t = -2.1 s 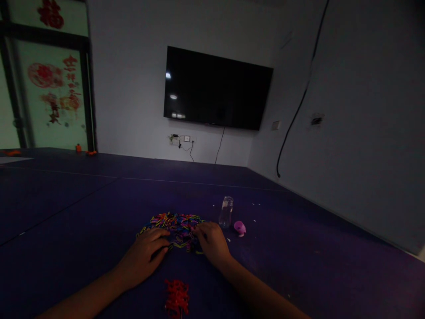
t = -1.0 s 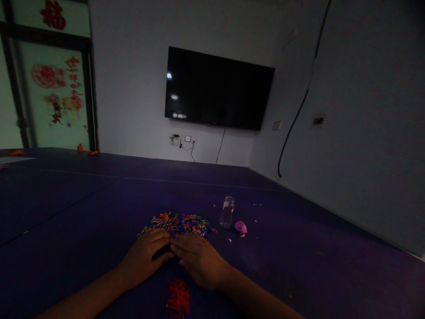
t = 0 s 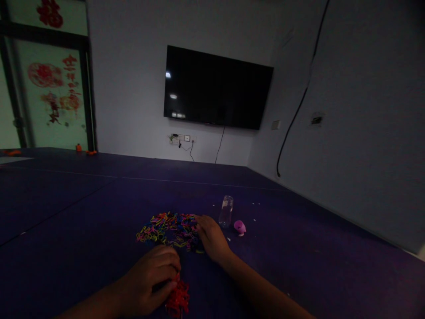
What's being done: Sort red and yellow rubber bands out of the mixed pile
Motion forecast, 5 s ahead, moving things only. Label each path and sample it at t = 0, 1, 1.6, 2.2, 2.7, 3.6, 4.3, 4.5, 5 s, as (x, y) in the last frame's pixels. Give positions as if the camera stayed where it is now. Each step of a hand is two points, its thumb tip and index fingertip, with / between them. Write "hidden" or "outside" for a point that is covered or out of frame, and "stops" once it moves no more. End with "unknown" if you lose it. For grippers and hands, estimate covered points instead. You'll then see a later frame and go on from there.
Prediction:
left hand: (175, 281)/(182, 288) (169, 246)/(172, 254) (170, 248)/(173, 256) (171, 248)/(176, 254) (172, 250)/(176, 255) (177, 257)/(177, 255) (174, 263)/(172, 276) (173, 261)/(174, 272) (168, 244)/(172, 253)
right hand: (198, 227)/(190, 221) (198, 227)/(192, 225) (196, 231)/(191, 232) (192, 226)/(187, 232) (191, 230)/(184, 233) (181, 261)/(172, 264) (194, 240)/(185, 254) (185, 246)/(186, 261) (185, 245)/(186, 255)

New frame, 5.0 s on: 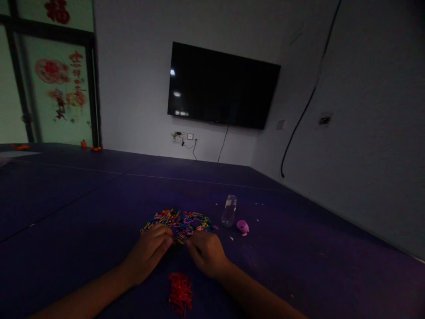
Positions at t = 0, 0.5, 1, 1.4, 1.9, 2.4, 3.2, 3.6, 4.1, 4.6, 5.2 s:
left hand: (172, 241)/(175, 250) (172, 223)/(176, 217) (172, 228)/(177, 225) (172, 230)/(177, 226) (166, 228)/(175, 225) (168, 228)/(176, 223) (168, 228)/(176, 221) (168, 227)/(177, 222) (167, 225)/(174, 221) (168, 229)/(176, 221) (169, 226)/(178, 223)
right hand: (188, 243)/(188, 253) (187, 222)/(184, 217) (182, 231)/(178, 224) (182, 230)/(179, 223) (182, 229)/(178, 227) (182, 230)/(178, 226) (183, 228)/(185, 232) (183, 232)/(177, 234) (188, 225)/(184, 229) (186, 224)/(186, 232) (186, 225)/(186, 232)

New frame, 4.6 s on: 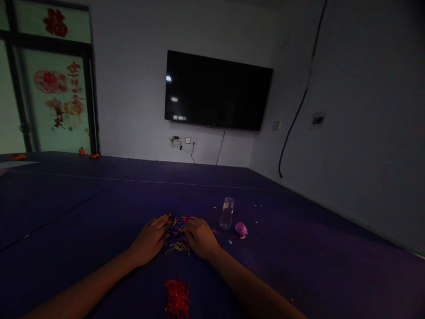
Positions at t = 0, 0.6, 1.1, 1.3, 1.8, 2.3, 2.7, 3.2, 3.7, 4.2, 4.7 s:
red rubber band: hidden hidden hidden hidden hidden hidden hidden hidden hidden (177, 229) (177, 278)
left hand: (166, 235)/(174, 226) (167, 232)/(176, 228) (167, 235)/(177, 227) (166, 237)/(178, 229) (166, 238)/(178, 234) (166, 232)/(173, 232) (167, 237)/(178, 233) (169, 237)/(177, 228) (169, 237)/(178, 229) (171, 238)/(179, 237) (175, 272)/(173, 285)
right hand: (184, 229)/(184, 237) (184, 229)/(184, 237) (182, 238)/(173, 229) (182, 238)/(173, 230) (181, 238)/(173, 232) (183, 233)/(176, 231) (183, 233)/(176, 230) (183, 233)/(176, 229) (183, 233)/(176, 229) (184, 235)/(176, 231) (182, 259)/(181, 269)

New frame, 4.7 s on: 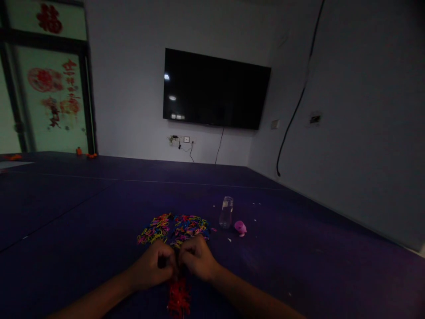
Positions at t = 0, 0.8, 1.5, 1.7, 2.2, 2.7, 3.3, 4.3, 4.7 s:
red rubber band: hidden hidden hidden hidden (179, 232) (182, 281) hidden hidden hidden
left hand: (175, 271)/(174, 283) (167, 239)/(178, 236) (164, 241)/(181, 232) (165, 240)/(180, 231) (171, 240)/(182, 239) (183, 272)/(181, 282) (167, 226)/(172, 220) (172, 237)/(177, 229) (173, 238)/(180, 230)
right hand: (183, 257)/(181, 267) (187, 234)/(180, 237) (184, 235)/(175, 234) (184, 235)/(174, 232) (185, 234)/(177, 235) (192, 227)/(187, 234) (189, 223)/(183, 218) (191, 225)/(188, 228) (182, 235)/(176, 227)

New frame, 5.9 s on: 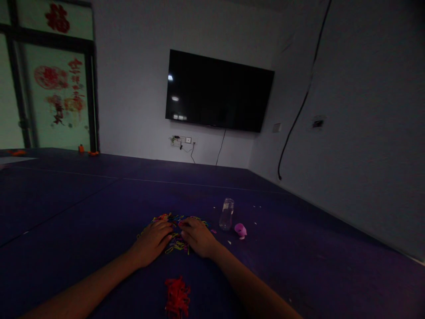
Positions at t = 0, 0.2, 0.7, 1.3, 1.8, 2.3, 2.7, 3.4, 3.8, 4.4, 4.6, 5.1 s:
red rubber band: hidden hidden hidden hidden hidden hidden hidden hidden hidden (172, 234) (174, 235) (183, 288)
left hand: (170, 237)/(176, 232) (170, 236)/(175, 232) (169, 236)/(174, 231) (169, 236)/(175, 231) (169, 236)/(174, 231) (169, 237)/(177, 230) (171, 238)/(177, 234) (171, 236)/(173, 230) (171, 235)/(175, 234) (170, 235)/(174, 240) (171, 237)/(173, 241) (184, 284)/(184, 290)
right hand: (181, 234)/(177, 229) (182, 233)/(177, 229) (184, 230)/(179, 231) (181, 236)/(174, 230) (181, 236)/(175, 233) (182, 235)/(177, 233) (182, 234)/(179, 237) (180, 239)/(173, 230) (176, 247)/(170, 242) (176, 249)/(167, 242) (181, 239)/(174, 237) (196, 218)/(192, 224)

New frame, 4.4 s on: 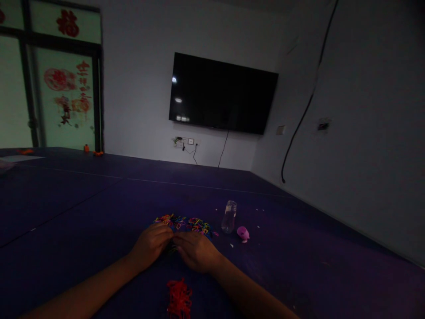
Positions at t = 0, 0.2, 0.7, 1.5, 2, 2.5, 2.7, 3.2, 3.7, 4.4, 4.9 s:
pile of multicolored rubber bands: (181, 225) (181, 225) (181, 225) (178, 231) (177, 230) (178, 231) (177, 232) (178, 232) (179, 232) (174, 231) (174, 231)
red rubber band: (174, 235) (176, 236) (185, 290) hidden hidden hidden hidden hidden hidden hidden hidden
left hand: (172, 237)/(176, 241) (174, 238)/(176, 242) (185, 286)/(186, 292) (180, 245)/(181, 250) (177, 245)/(181, 246) (172, 236)/(177, 239) (171, 234)/(176, 239) (171, 234)/(175, 232) (177, 242)/(176, 249) (190, 283)/(200, 282) (193, 279)/(198, 290)
right hand: (178, 251)/(170, 243) (183, 241)/(176, 238) (198, 220)/(194, 226) (194, 230)/(191, 236) (185, 241)/(178, 243) (186, 240)/(177, 236) (184, 240)/(175, 238) (185, 239)/(178, 235) (195, 225)/(188, 221) (203, 227)/(195, 229) (203, 229)/(195, 230)

